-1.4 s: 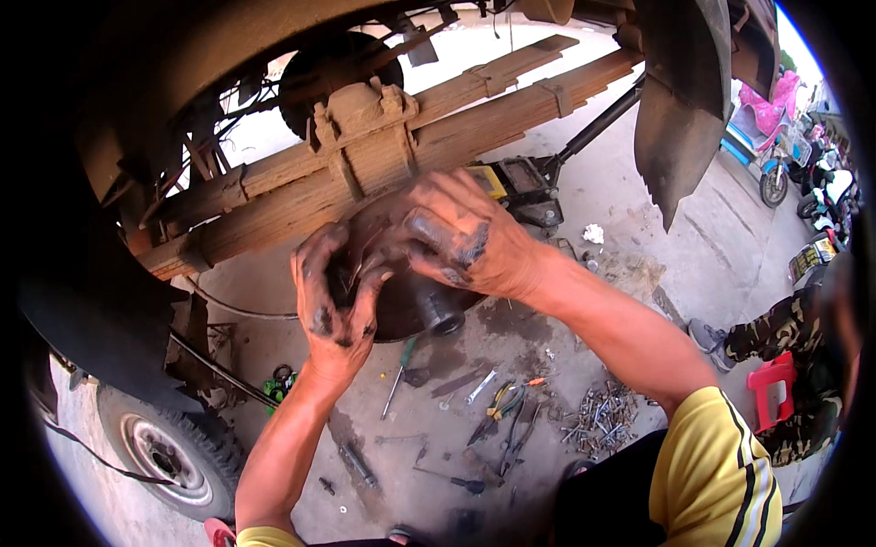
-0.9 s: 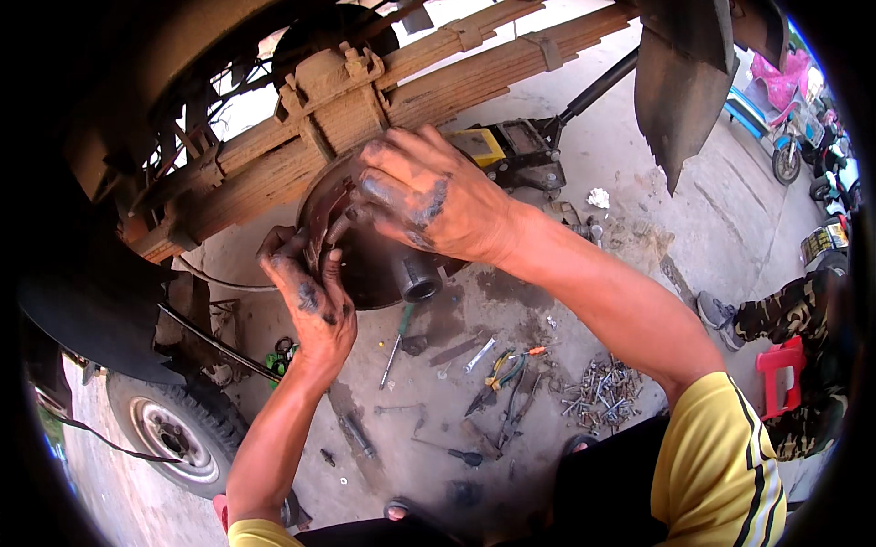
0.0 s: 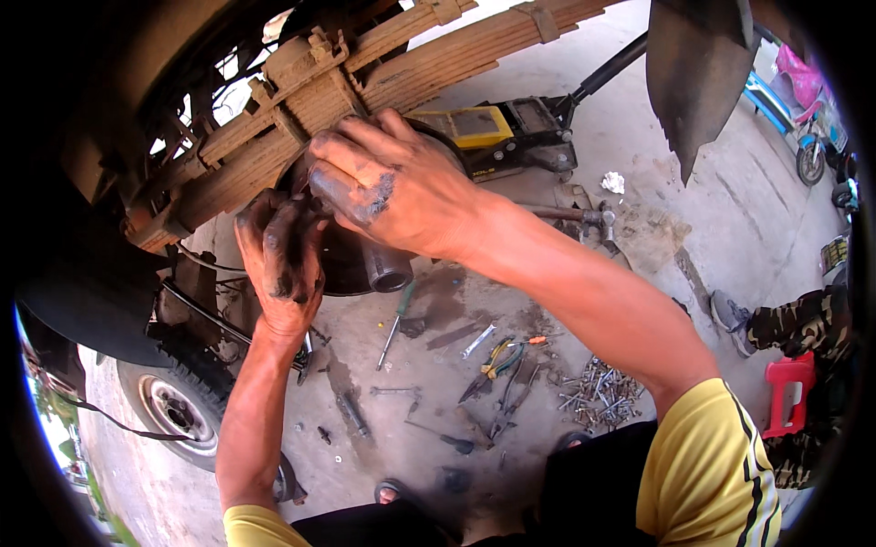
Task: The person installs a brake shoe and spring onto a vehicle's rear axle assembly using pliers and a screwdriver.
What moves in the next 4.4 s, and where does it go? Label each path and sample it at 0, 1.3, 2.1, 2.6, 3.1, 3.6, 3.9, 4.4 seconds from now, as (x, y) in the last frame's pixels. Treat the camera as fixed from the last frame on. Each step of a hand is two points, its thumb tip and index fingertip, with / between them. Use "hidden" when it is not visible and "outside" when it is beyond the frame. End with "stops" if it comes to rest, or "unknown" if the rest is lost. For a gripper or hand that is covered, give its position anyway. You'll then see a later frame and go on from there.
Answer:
black-handled screwdriver: (448, 439) (448, 439) (398, 301) (375, 249) (349, 247) (368, 247) (375, 242) (347, 241)
left hand: (314, 221)/(299, 199) (315, 215)/(302, 198) (331, 219)/(315, 208) stops
right hand: (336, 206)/(317, 183) (483, 419)/(482, 418) (432, 350)/(429, 318) (393, 308)/(391, 294) (343, 298)/(344, 280) (386, 298)/(393, 273) (401, 292)/(392, 283) (400, 260)/(395, 277)

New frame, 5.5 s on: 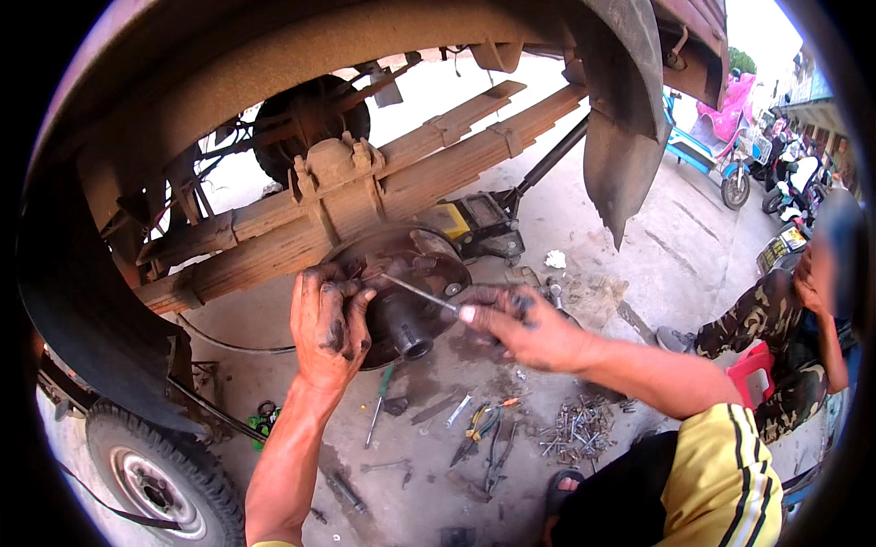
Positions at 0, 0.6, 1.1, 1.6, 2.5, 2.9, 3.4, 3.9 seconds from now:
black-handled screwdriver: (430, 297) (422, 306) (484, 429) (513, 482) stops
yellow and green pliers: (474, 432) (474, 432) (474, 432) (474, 432) (542, 366) (475, 285) (469, 302) (480, 298)
left hand: (371, 291)/(357, 287) (359, 292)/(345, 289) (348, 271)/(336, 265) (310, 276)/(316, 266) (368, 290)/(354, 288) stops
right hand: (467, 315)/(461, 323) (443, 344)/(441, 322) (548, 450)/(553, 442) (499, 440)/(488, 423) (541, 390)/(547, 371) (489, 316)/(502, 286) (479, 333)/(486, 309) (482, 333)/(495, 307)

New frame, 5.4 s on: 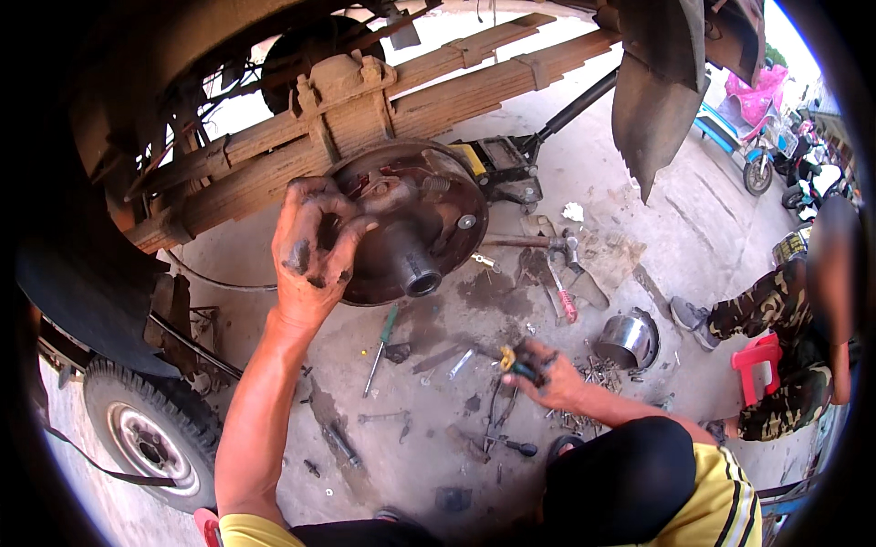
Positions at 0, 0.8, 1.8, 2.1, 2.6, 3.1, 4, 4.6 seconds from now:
yellow and green pliers: (506, 360) (493, 406) stops
flat metal brake strut bar: (438, 358) (438, 358) (438, 358) (438, 358) (438, 358) (438, 358) (431, 362) (380, 367)
curved brake shoe: (342, 212) (329, 226) (310, 220) (297, 236) hidden hidden (310, 238) (310, 228)
left hand: (363, 225)/(348, 212) (346, 233)/(334, 189) (340, 254)/(318, 197) (331, 258)/(304, 203) (363, 272)/(315, 192) (361, 267)/(309, 195) (356, 274)/(297, 196) (297, 345)/(286, 325)
right hand: (506, 384)/(513, 365) (506, 385)/(513, 373) (411, 301)/(409, 302) (430, 305)/(430, 304) (424, 396)/(427, 386) (409, 407)/(417, 399) (446, 360)/(441, 353) (402, 376)/(392, 359)

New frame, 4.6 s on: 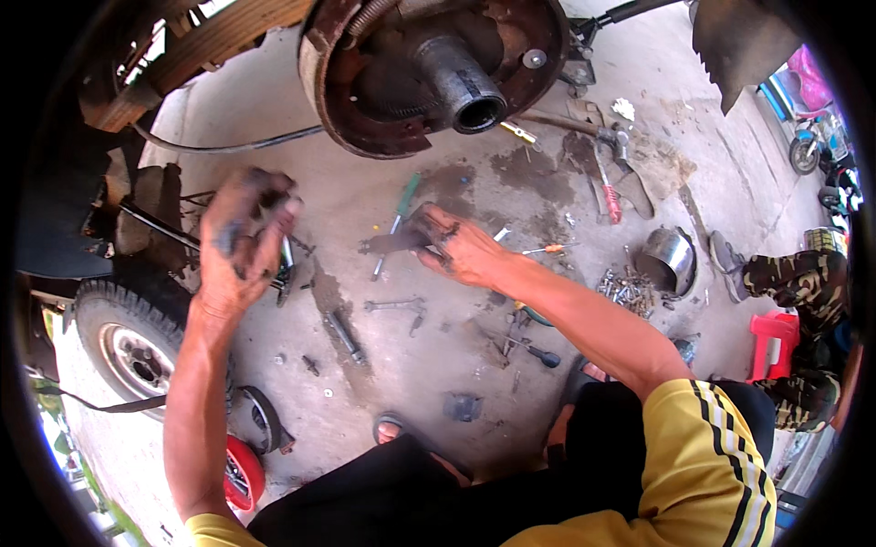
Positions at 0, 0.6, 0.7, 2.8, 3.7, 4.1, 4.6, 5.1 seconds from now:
flat metal brake strut bar: (398, 242) (322, 226) (319, 218) hidden (484, 27) (464, 33) (468, 47) (450, 52)
curved brake shoe: (319, 66) (319, 66) (319, 66) hidden (327, 46) (329, 47) (339, 24) (339, 24)
left hand: (291, 211)/(278, 187) (241, 247)/(242, 233) (240, 247)/(241, 232) (317, 100)/(331, 81) (350, 102)/(309, 80) (343, 98)/(299, 63) (346, 128)/(353, 98) (337, 133)/(340, 119)
right hand: (423, 256)/(413, 234) (351, 249)/(349, 187) (347, 241)/(347, 178) (473, 90)/(468, 95) (507, 35)/(498, 35) (484, 34)/(472, 43) (476, 41)/(474, 56) (446, 42)/(455, 57)

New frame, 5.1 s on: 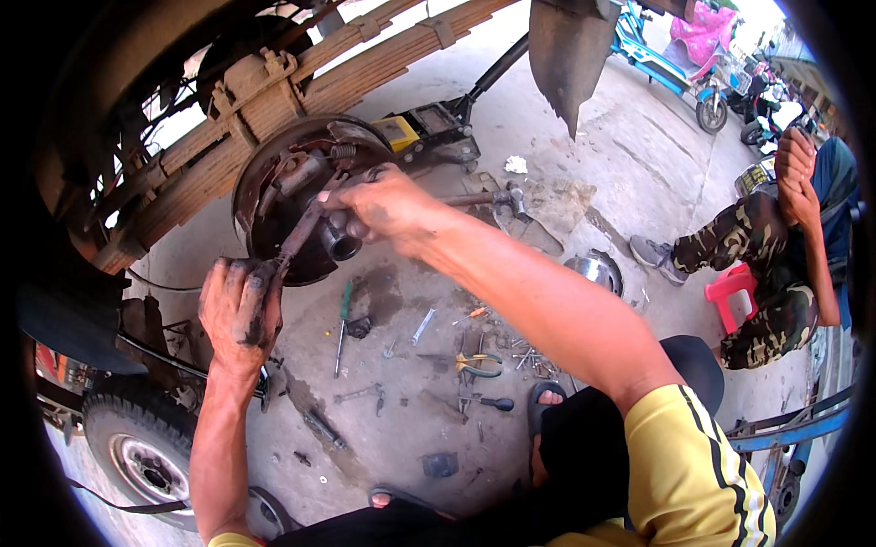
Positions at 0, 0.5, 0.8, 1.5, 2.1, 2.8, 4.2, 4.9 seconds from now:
flat metal brake strut bar: (308, 224) (296, 226) (293, 215) (296, 198) (308, 205) (305, 205) (297, 188) (285, 199)
left hand: (269, 277)/(267, 271) (259, 279)/(257, 273) (250, 275)/(248, 261) (248, 251)/(246, 234) (271, 257)/(274, 238) (258, 257)/(260, 244) (238, 247)/(235, 235) (222, 252)/(215, 240)
right hand: (319, 197)/(328, 206) (308, 199)/(311, 196) (309, 193)/(309, 186) (309, 185)/(326, 202) (314, 196)/(322, 205) (330, 191)/(325, 202) (343, 176)/(349, 164) (316, 196)/(315, 165)

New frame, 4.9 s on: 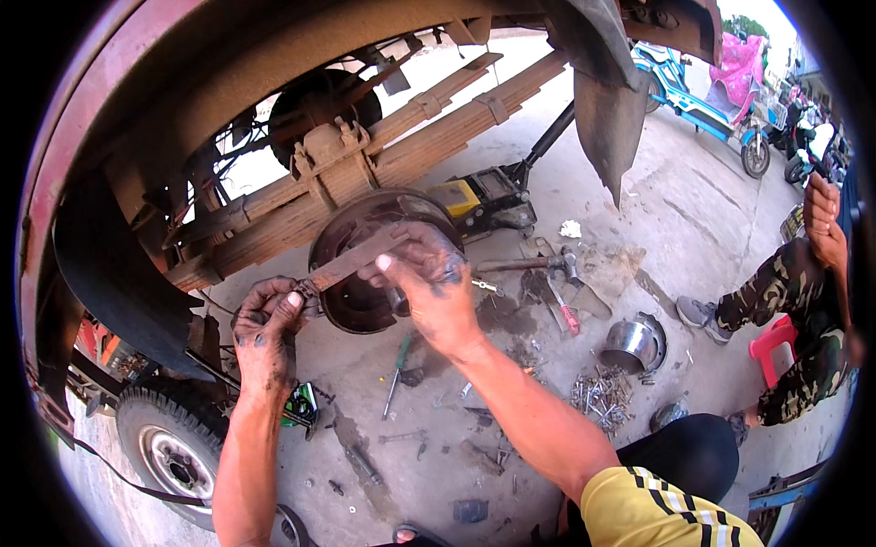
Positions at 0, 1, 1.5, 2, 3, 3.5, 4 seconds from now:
flat metal brake strut bar: (356, 258) (369, 281) (380, 261) stops
left hand: (296, 295)/(290, 283) (338, 313)/(318, 279) (331, 301)/(303, 284) (321, 296)/(307, 280) (313, 284)/(301, 255) (306, 278)/(303, 248) (315, 273)/(306, 245)
right hand: (384, 259)/(383, 232) (404, 263)/(401, 263) (405, 247)/(407, 257) (393, 252)/(397, 252) (395, 251)/(394, 250) (392, 255)/(385, 260) (405, 250)/(397, 261)

